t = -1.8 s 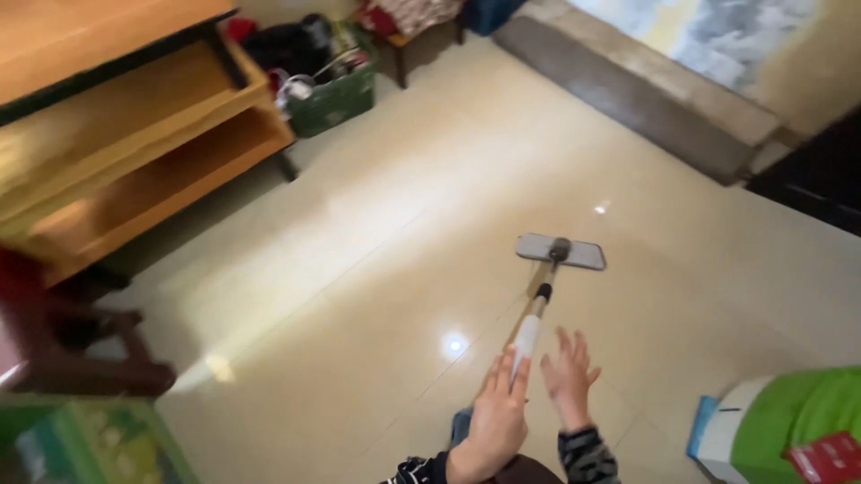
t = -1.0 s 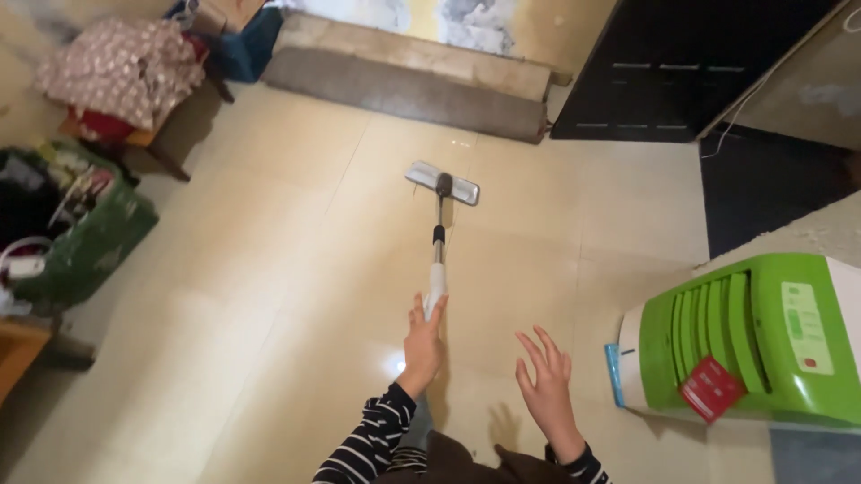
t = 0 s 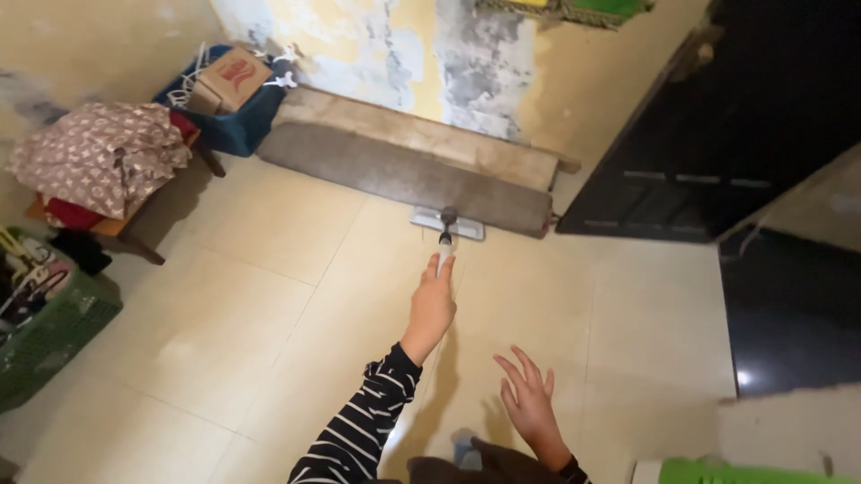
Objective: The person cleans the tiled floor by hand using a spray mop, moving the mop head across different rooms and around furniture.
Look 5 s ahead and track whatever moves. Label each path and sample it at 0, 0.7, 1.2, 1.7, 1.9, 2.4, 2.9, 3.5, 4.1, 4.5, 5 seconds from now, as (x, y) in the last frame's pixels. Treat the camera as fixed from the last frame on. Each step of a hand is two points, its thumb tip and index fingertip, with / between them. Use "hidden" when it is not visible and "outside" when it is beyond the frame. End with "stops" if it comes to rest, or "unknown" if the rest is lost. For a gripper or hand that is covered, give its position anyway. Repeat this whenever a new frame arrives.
spray mop with white handle and flat gray head: (445, 239) (467, 288) outside outside outside outside (247, 419) (121, 336) (95, 315) (157, 358) (261, 463)
left hand: (442, 301)/(450, 258) (458, 394)/(471, 349) outside outside outside outside (387, 448)/(339, 434) (238, 387)/(194, 353) (203, 359)/(146, 332) (260, 415)/(213, 393) outside
right hand: (503, 387)/(497, 361) (502, 358)/(488, 331) outside outside outside (404, 463)/(372, 444) (407, 368)/(381, 351) (314, 309)/(292, 296) (297, 299)/(275, 289) (359, 338)/(331, 334) (462, 440)/(431, 441)

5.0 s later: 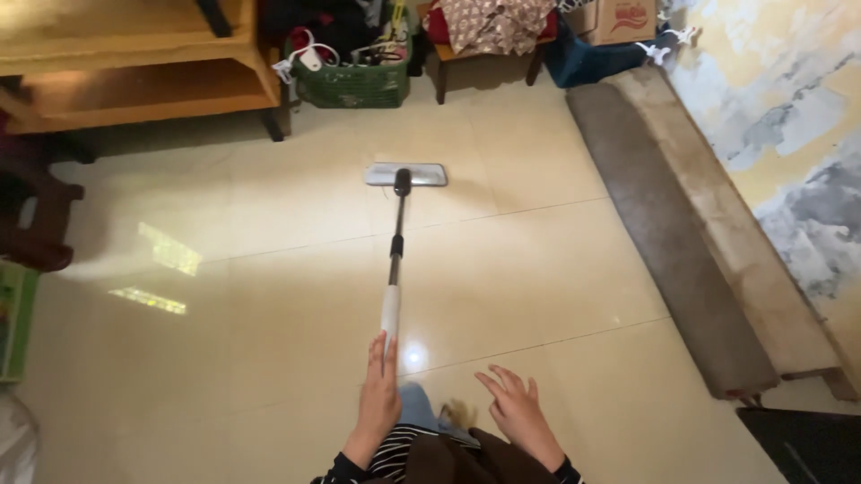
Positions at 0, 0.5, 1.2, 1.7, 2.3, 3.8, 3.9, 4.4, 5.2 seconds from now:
spray mop with white handle and flat gray head: (397, 249) (278, 349) (144, 414) (284, 278) (384, 171) (495, 53) (500, 52) (529, 47) (534, 89)
left hand: (382, 384)/(391, 337) outside/(244, 451) outside (229, 404)/(233, 358) (334, 278)/(341, 234) (479, 137)/(486, 105) (485, 136)/(493, 105) (526, 135)/(533, 99) (509, 185)/(524, 140)
right hand: (495, 401)/(479, 373) (367, 406)/(360, 371) (183, 422)/(176, 399) (339, 367)/(340, 346) (456, 275)/(458, 253) (544, 140)/(548, 122) (552, 138)/(557, 121) (596, 125)/(601, 105) (530, 176)/(520, 149)

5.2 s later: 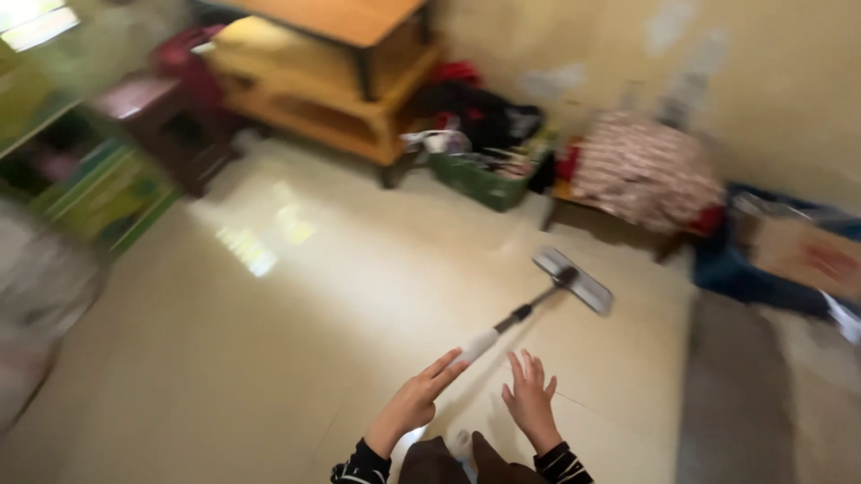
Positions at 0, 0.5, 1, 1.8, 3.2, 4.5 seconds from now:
spray mop with white handle and flat gray head: (519, 315) outside outside outside outside outside
left hand: (422, 398)/(467, 363) outside outside outside outside outside
right hand: (503, 389)/(510, 354) outside outside (272, 465)/(245, 443) (138, 363)/(112, 347) (348, 469)/(316, 456)

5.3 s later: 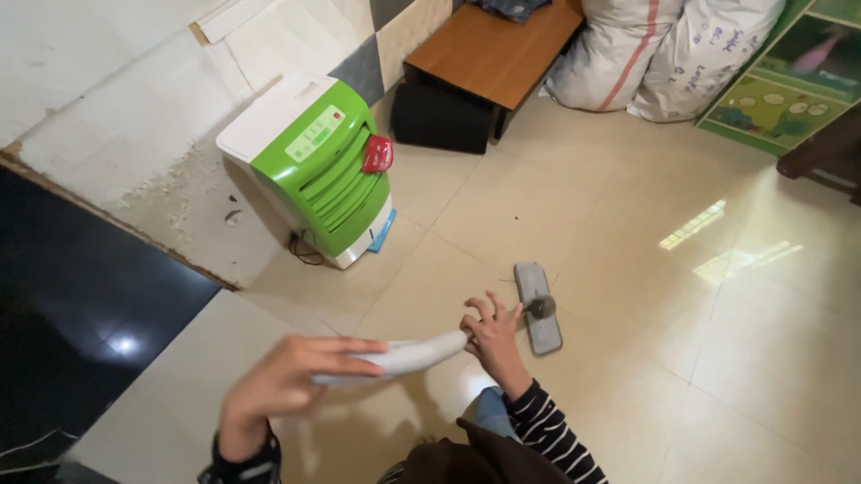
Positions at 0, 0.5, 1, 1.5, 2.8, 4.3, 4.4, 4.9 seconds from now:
spray mop with white handle and flat gray head: (479, 335) (575, 260) (695, 220) (742, 195) outside (849, 138) (850, 142) outside
left hand: (328, 383)/(382, 365) (480, 291)/(529, 260) (660, 274)/(695, 248) (663, 279)/(693, 252) (807, 154)/(831, 120) (772, 207)/(804, 178) (768, 212)/(804, 182) (814, 291)/(855, 250)
right hand: (468, 344)/(468, 329) (554, 277)/(547, 243) (654, 244)/(683, 219) (662, 287)/(697, 257) (823, 197)/(851, 179) outside outside (812, 284)/(814, 253)

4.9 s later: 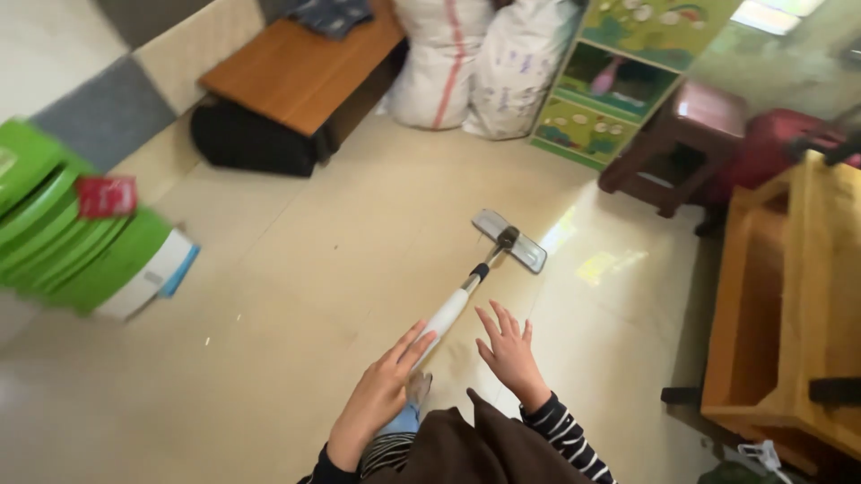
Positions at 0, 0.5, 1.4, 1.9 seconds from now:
spray mop with white handle and flat gray head: (479, 273) (500, 378) outside outside
left hand: (398, 380)/(434, 332) outside/(486, 465) outside outside
right hand: (479, 346)/(481, 312) (487, 453)/(505, 402) outside outside

